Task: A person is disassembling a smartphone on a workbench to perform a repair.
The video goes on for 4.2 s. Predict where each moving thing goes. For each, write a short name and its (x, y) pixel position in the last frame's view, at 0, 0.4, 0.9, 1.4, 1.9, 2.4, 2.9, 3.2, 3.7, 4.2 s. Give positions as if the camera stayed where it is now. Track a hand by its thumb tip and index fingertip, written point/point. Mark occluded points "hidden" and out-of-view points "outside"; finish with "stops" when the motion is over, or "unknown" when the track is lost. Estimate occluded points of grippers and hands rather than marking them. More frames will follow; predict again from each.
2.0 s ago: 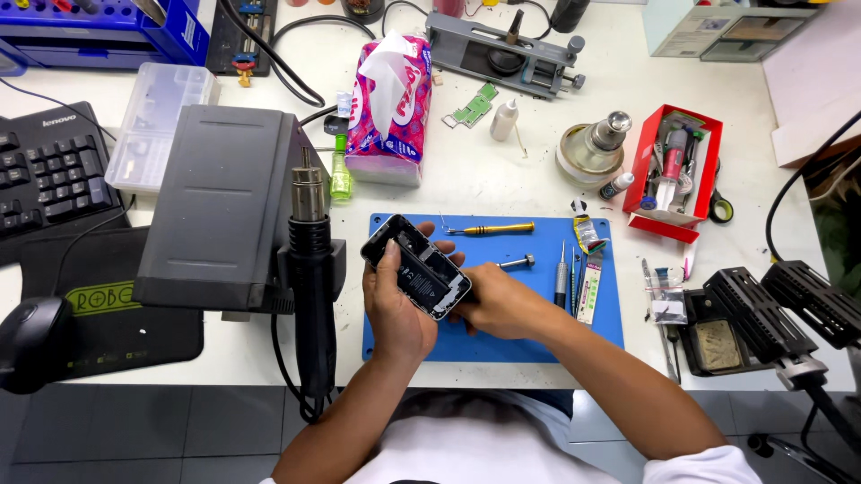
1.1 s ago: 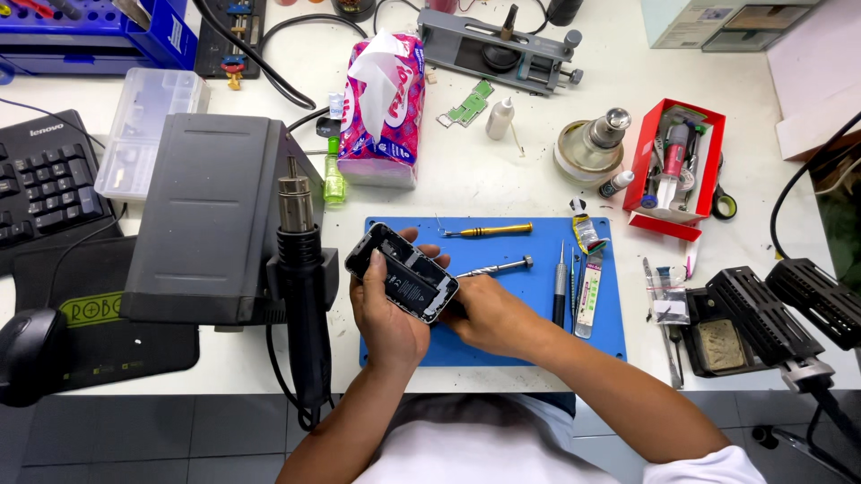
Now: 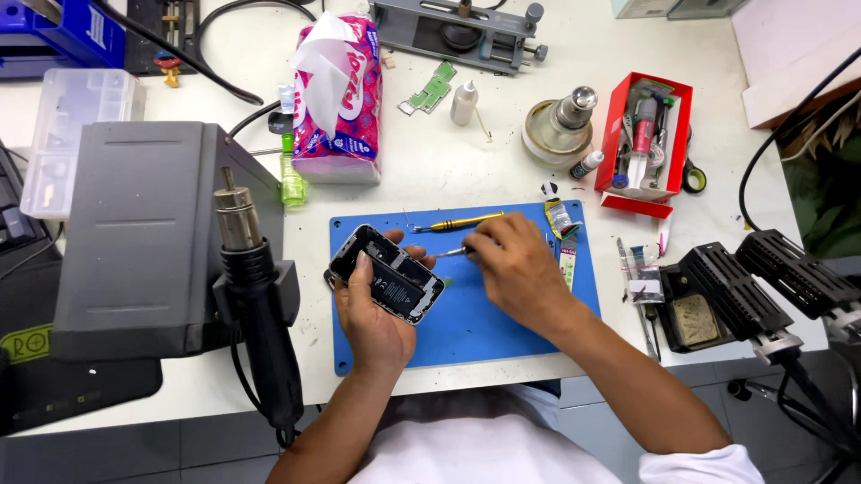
opened smartphone with exposed battery: (387, 274) (410, 272) (451, 285) (453, 290) (452, 290) (454, 290) (454, 292) (454, 291) (455, 279) (455, 274)
gold screwdriver: (460, 223) (460, 223) (460, 223) (471, 216) (497, 253) (489, 252) (482, 254) (476, 256) (467, 230) (466, 228)
silver screwdriver: (459, 251) (486, 233) (487, 249) stops
left hand: (363, 257)/(377, 239) (381, 251)/(409, 237) (433, 275)/(406, 225) (429, 276)/(423, 254) (429, 273)/(423, 256) (431, 274)/(424, 256) (432, 272)/(426, 256) (430, 269)/(424, 253) (427, 273)/(416, 258) (461, 299)/(424, 242)
right hand: (473, 251)/(468, 248) (492, 234)/(490, 235) (491, 229)/(488, 225) (489, 216)/(487, 215) (509, 256)/(491, 246) (486, 263)/(484, 252) (483, 257)/(480, 259) (486, 249)/(476, 249) (473, 224)/(460, 225) (470, 220)/(460, 220)

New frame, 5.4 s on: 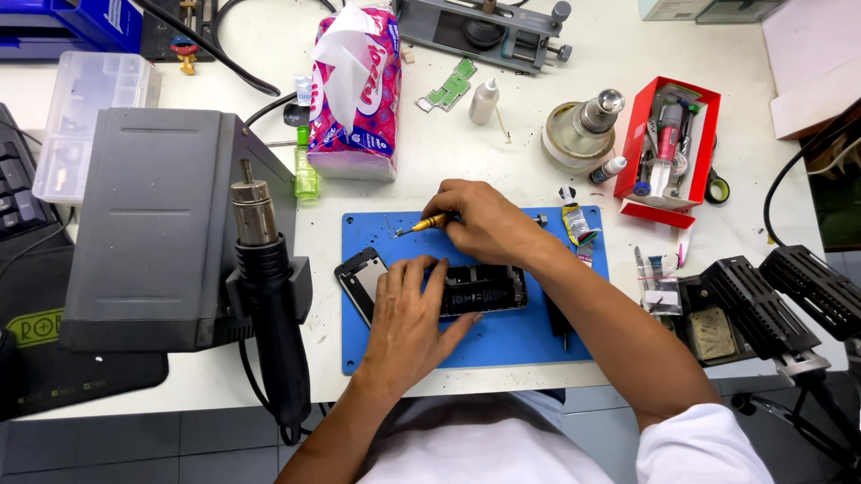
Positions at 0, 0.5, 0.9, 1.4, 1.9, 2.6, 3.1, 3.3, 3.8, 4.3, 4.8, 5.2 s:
gold screwdriver: (436, 221) (473, 203) (527, 229) (525, 239) (526, 241) (526, 222) (527, 220) (527, 229) (506, 233) (503, 234) (475, 260) hidden
left hand: (474, 315)/(448, 264) (467, 321)/(448, 260) (458, 315)/(442, 263) (451, 255)/(464, 255) (457, 256)/(462, 262) (389, 236)/(398, 237) (403, 243)/(401, 238) (415, 243)/(414, 237) (451, 264)/(452, 265) (445, 264)/(447, 260) (439, 267)/(454, 251) (465, 265)/(476, 254)
right hand: (445, 223)/(425, 224) (493, 204)/(470, 181) (524, 237)/(519, 228) (524, 236)/(520, 236) (524, 244)/(518, 245) (525, 228)/(518, 227) (529, 212)/(524, 213) (521, 228)/(514, 225) (491, 244)/(492, 203) (490, 240)/(489, 203) (474, 261)/(458, 243) (471, 251)/(454, 225)

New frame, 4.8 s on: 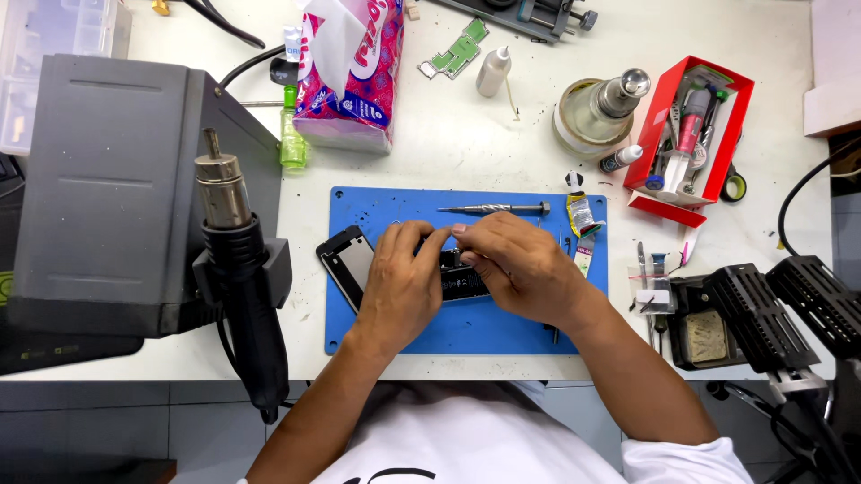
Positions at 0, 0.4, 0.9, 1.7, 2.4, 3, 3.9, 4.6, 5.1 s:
left hand: (429, 251)/(445, 236) (456, 251)/(469, 241) (462, 259)/(475, 253) (461, 255)/(469, 244) (456, 251)/(458, 244) (416, 251)/(443, 242) (424, 253)/(444, 246) (433, 256)/(437, 262) (431, 257)/(448, 247)
right hand: (465, 252)/(449, 232) (463, 240)/(446, 212) (457, 245)/(436, 218) (463, 237)/(428, 220) (447, 239)/(434, 216) (462, 228)/(442, 214) (458, 233)/(444, 211) (448, 249)/(416, 232) (458, 240)/(445, 209)

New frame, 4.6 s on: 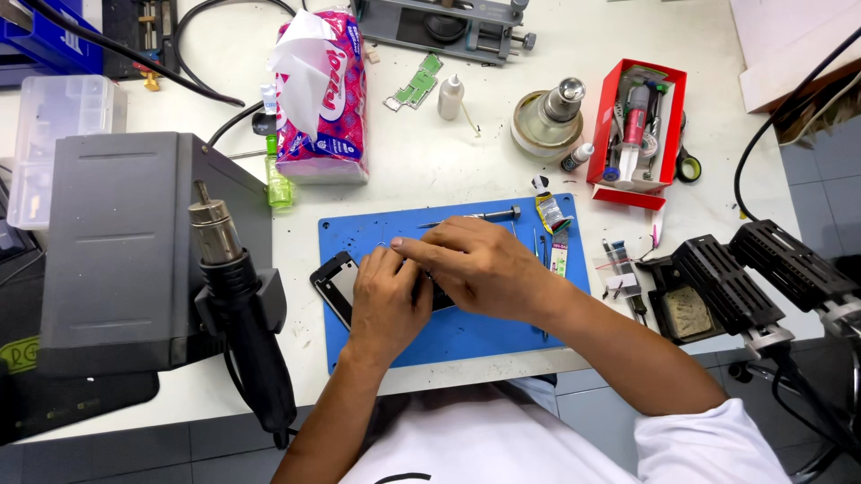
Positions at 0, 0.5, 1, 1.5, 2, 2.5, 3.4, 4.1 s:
gold screwdriver: hidden (441, 245) (447, 243) (451, 235) (464, 224) (461, 227) (451, 246) (450, 247)
left hand: (419, 270)/(423, 275) (417, 271)/(430, 259) (417, 275)/(431, 260) (415, 272)/(430, 258) (431, 267)/(433, 264) (436, 265)/(430, 264) (419, 258)/(425, 258) (422, 259)/(424, 260)
right hand: (425, 259)/(392, 246) (435, 249)/(416, 223) (442, 253)/(434, 213) (446, 247)/(445, 201) (461, 233)/(481, 175) (458, 232)/(479, 178) (447, 253)/(442, 217) (448, 256)/(442, 224)

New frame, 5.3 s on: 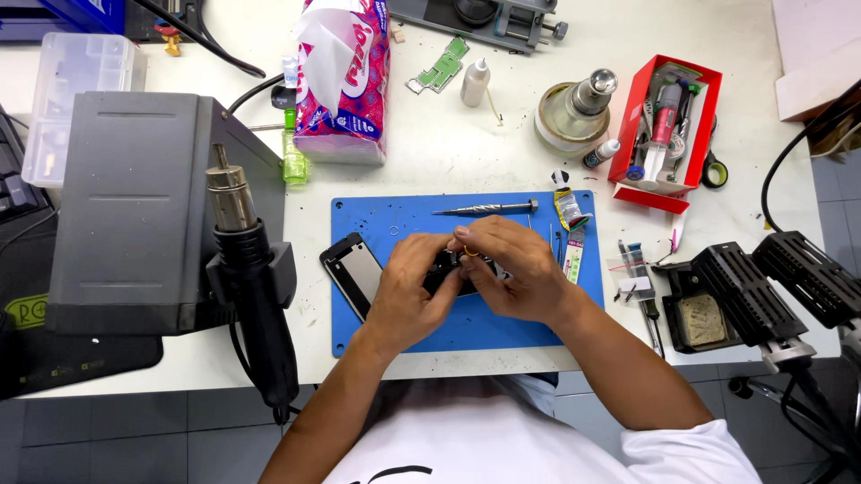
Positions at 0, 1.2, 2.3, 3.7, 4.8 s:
gold screwdriver: (470, 250) hidden (460, 254) (460, 251) (478, 230)
left hand: (464, 266)/(464, 252) (422, 249)/(446, 231) stops
right hand: (461, 258)/(448, 232) (457, 257)/(442, 233) (460, 251)/(447, 238) (459, 259)/(447, 240) (476, 236)/(468, 206)

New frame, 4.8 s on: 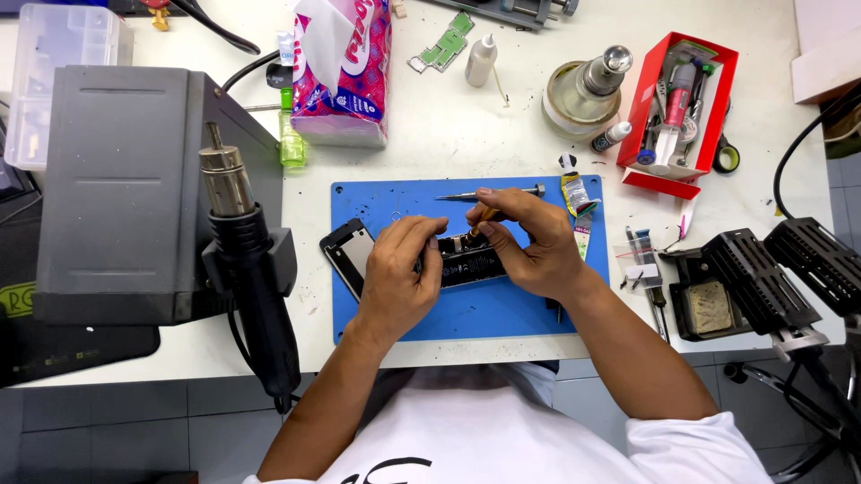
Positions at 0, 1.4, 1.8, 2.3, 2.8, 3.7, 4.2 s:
gold screwdriver: (484, 216) hidden hidden hidden hidden (488, 196) (496, 204)
right hand: (482, 223)/(475, 190) (462, 233)/(469, 208) (451, 237)/(462, 215) (467, 238)/(454, 221) (455, 244)/(454, 237) (493, 173)/(489, 163) (503, 175)/(497, 161)

